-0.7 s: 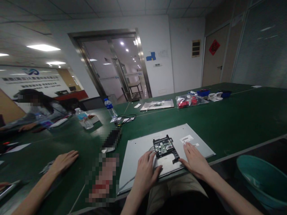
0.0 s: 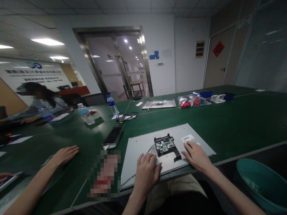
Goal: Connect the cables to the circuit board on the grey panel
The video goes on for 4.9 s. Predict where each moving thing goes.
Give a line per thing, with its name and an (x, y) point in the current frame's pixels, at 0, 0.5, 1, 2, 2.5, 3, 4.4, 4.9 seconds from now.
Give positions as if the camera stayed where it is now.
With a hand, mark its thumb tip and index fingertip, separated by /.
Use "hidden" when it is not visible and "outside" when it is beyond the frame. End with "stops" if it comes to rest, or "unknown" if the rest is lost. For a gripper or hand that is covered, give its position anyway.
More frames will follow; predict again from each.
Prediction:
left hand: (159, 163)/(159, 157) (162, 165)/(163, 164) (158, 163)/(160, 164) (166, 171)/(167, 160) (166, 170)/(168, 171) (165, 169)/(170, 164) (167, 170)/(171, 161) (155, 162)/(157, 164)

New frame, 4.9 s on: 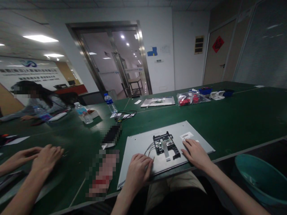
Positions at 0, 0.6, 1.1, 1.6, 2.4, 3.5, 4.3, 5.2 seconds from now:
left hand: (153, 162)/(155, 163) (155, 163)/(159, 158) (155, 162)/(158, 155) (154, 160)/(156, 152) (152, 158)/(155, 153) (153, 160)/(157, 152) stops

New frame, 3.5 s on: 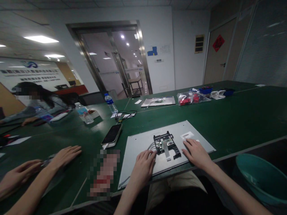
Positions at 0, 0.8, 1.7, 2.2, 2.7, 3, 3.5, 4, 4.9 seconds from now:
right hand: (184, 150)/(183, 143) (172, 167)/(166, 159) stops

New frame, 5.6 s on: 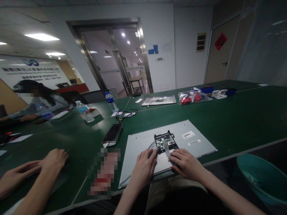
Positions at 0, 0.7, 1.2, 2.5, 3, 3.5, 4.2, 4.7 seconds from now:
thin grey wire cable: (150, 146) (150, 147) (150, 147) (150, 146) (150, 147) (149, 147) (149, 147) (142, 156)
left hand: (155, 160)/(158, 150) (154, 159)/(158, 151) (155, 160)/(158, 150) (155, 159)/(158, 148) (156, 159)/(158, 149) (156, 159)/(158, 148) (154, 159)/(156, 154) (161, 163)/(164, 157)

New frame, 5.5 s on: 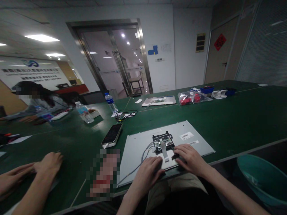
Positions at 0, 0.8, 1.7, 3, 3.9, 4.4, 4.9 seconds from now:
flat ribbon cable: (165, 151) (165, 151) (159, 151) (157, 149) stops
left hand: (163, 170)/(164, 161) (165, 169)/(165, 157) (163, 163)/(163, 161) (161, 160)/(161, 156) stops
right hand: (177, 160)/(173, 153) (178, 154)/(177, 141) (166, 155)/(162, 148) (165, 158)/(160, 153) stops

